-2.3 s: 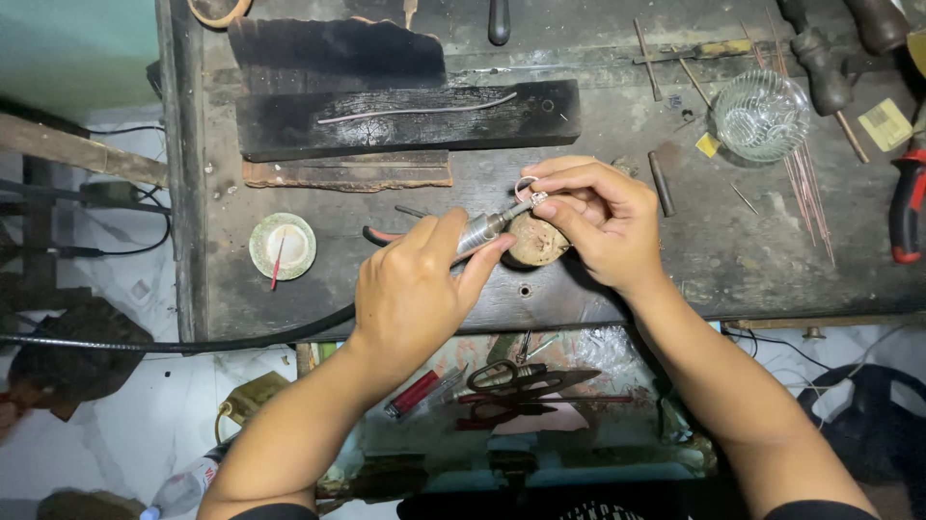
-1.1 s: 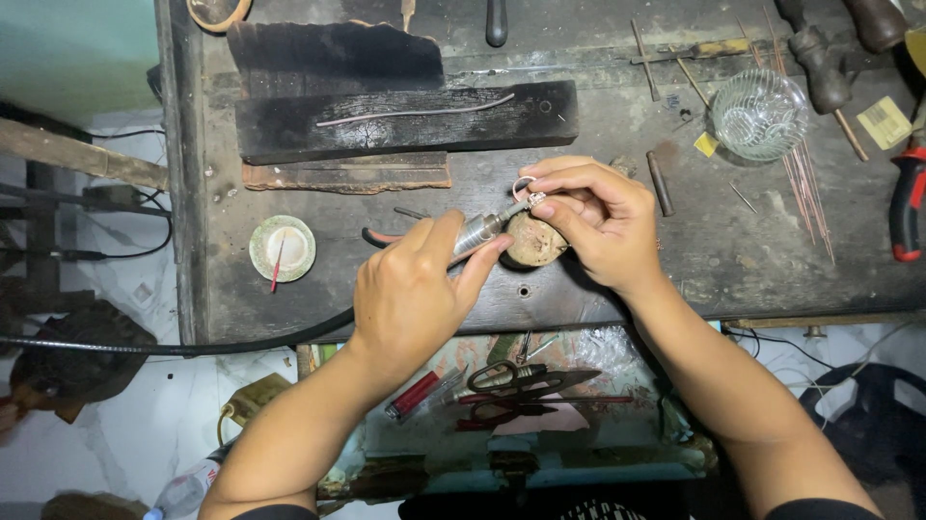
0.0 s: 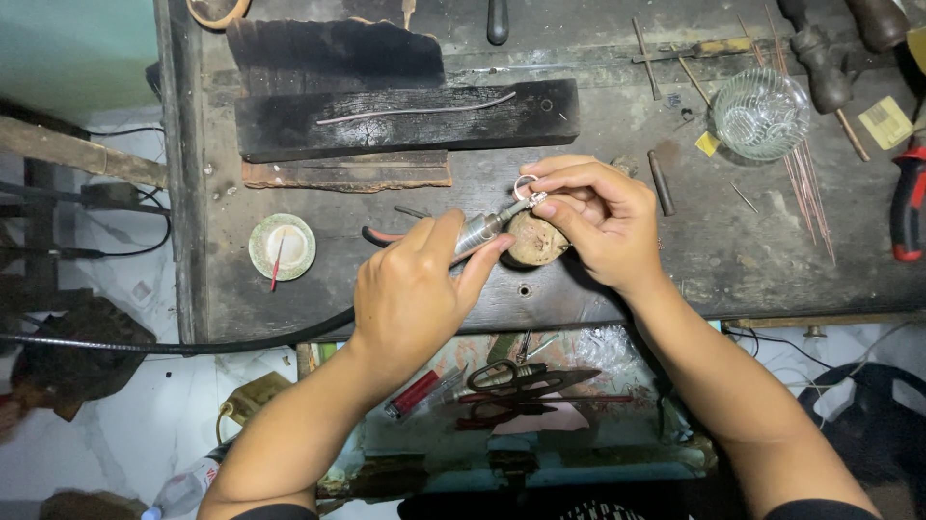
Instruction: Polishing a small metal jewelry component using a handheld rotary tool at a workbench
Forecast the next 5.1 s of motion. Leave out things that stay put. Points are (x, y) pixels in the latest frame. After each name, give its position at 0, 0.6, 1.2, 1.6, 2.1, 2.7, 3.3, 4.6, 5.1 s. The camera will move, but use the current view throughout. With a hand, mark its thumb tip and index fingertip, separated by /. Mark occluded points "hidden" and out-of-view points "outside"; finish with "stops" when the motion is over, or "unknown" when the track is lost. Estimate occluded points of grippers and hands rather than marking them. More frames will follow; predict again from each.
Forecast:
right hand: (536, 199)/(537, 185) (535, 203)/(538, 188) (537, 198)/(536, 181) (537, 194)/(539, 175) (532, 197)/(537, 176) (531, 202)/(538, 180) (537, 202)/(544, 185) (538, 201)/(551, 159) (539, 202)/(548, 159)

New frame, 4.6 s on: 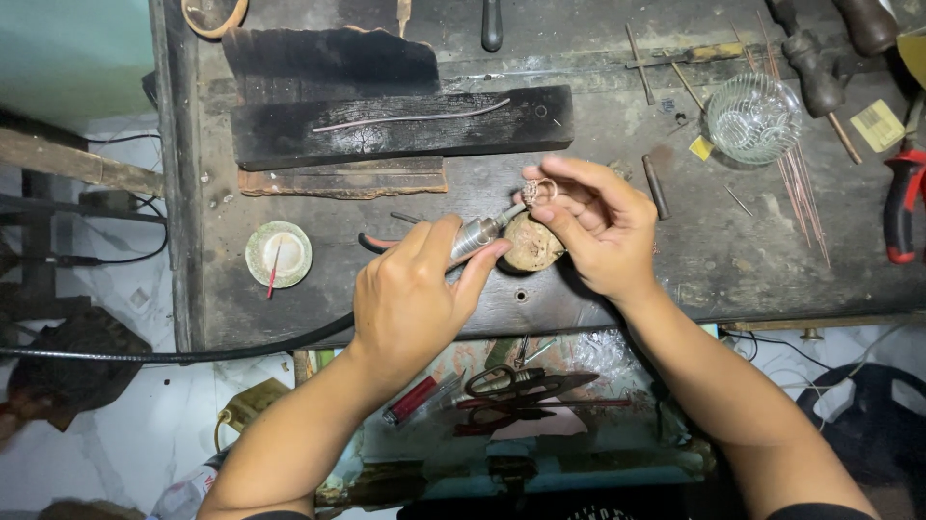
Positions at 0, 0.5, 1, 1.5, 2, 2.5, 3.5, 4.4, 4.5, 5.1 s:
right hand: (534, 207)/(546, 165) (534, 208)/(543, 165) (531, 219)/(538, 184) stops

